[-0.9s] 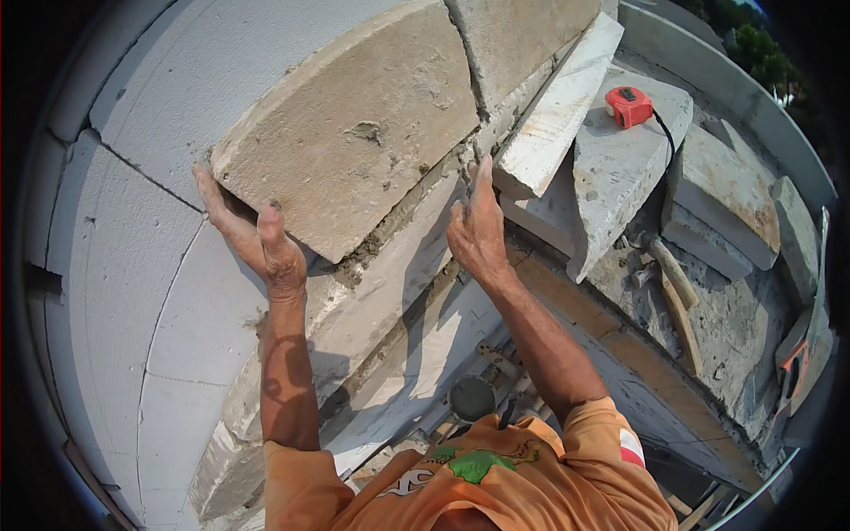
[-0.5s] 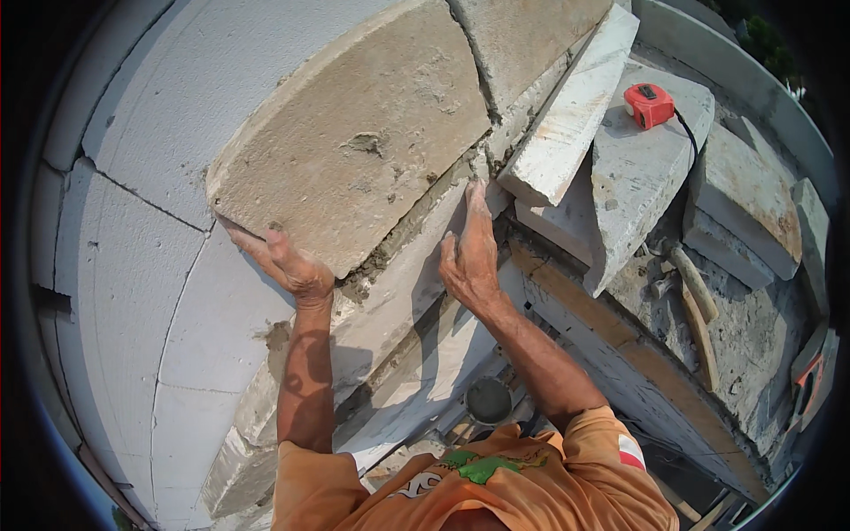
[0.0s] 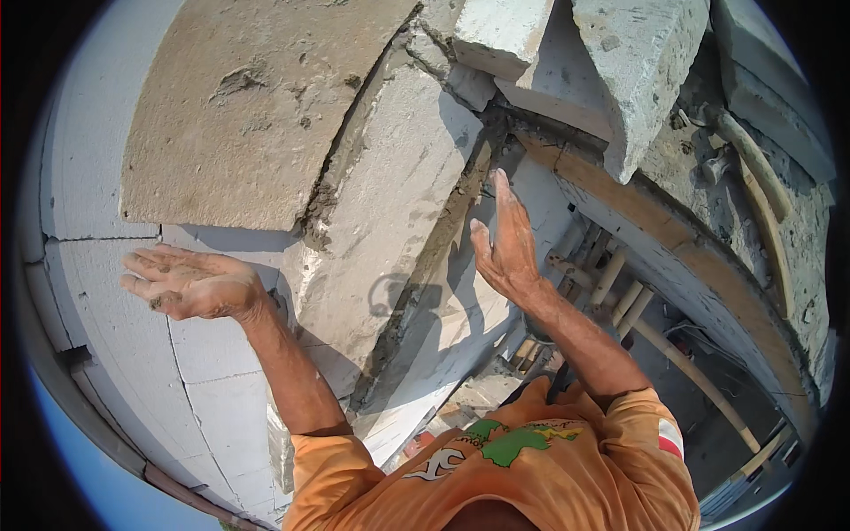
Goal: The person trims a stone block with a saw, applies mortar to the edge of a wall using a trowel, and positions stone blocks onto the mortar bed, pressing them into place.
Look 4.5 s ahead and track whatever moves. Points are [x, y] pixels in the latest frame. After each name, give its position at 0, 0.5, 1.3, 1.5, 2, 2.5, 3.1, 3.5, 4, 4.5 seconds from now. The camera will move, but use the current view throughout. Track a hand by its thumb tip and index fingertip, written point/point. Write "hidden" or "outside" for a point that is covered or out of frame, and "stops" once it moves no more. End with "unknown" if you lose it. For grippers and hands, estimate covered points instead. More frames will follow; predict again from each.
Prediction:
tan stone block: [246, 100] [237, 100] [241, 128] [248, 132] [239, 106] stops
left hand: [161, 298]/[129, 275] [166, 240]/[137, 197] [168, 273]/[128, 256] [208, 225]/[151, 213] [298, 330]/[243, 317] [299, 349]/[261, 344] stops
right hand: [482, 226]/[506, 177] [510, 267]/[533, 228] [541, 289]/[564, 258] [516, 279]/[535, 246] [387, 240]/[381, 196] [355, 231]/[344, 185] [349, 192]/[362, 133] [343, 165]/[359, 99] [407, 210]/[342, 180] [513, 253]/[516, 225]

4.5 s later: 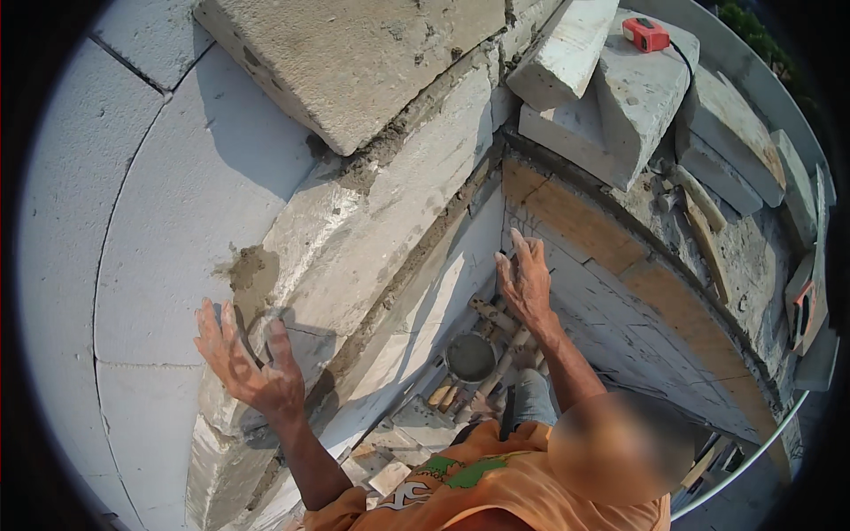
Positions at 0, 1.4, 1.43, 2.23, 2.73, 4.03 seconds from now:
tan stone block: [352, 53] [358, 24] [361, 23] [367, 30] [371, 28] [368, 38]
left hand: [265, 324]/[229, 305] [310, 66]/[261, 96] [310, 63]/[260, 94] [316, 63]/[261, 97] [310, 68]/[265, 94] [308, 77]/[267, 92]
right hand: [497, 256]/[507, 229] outside outside outside outside outside

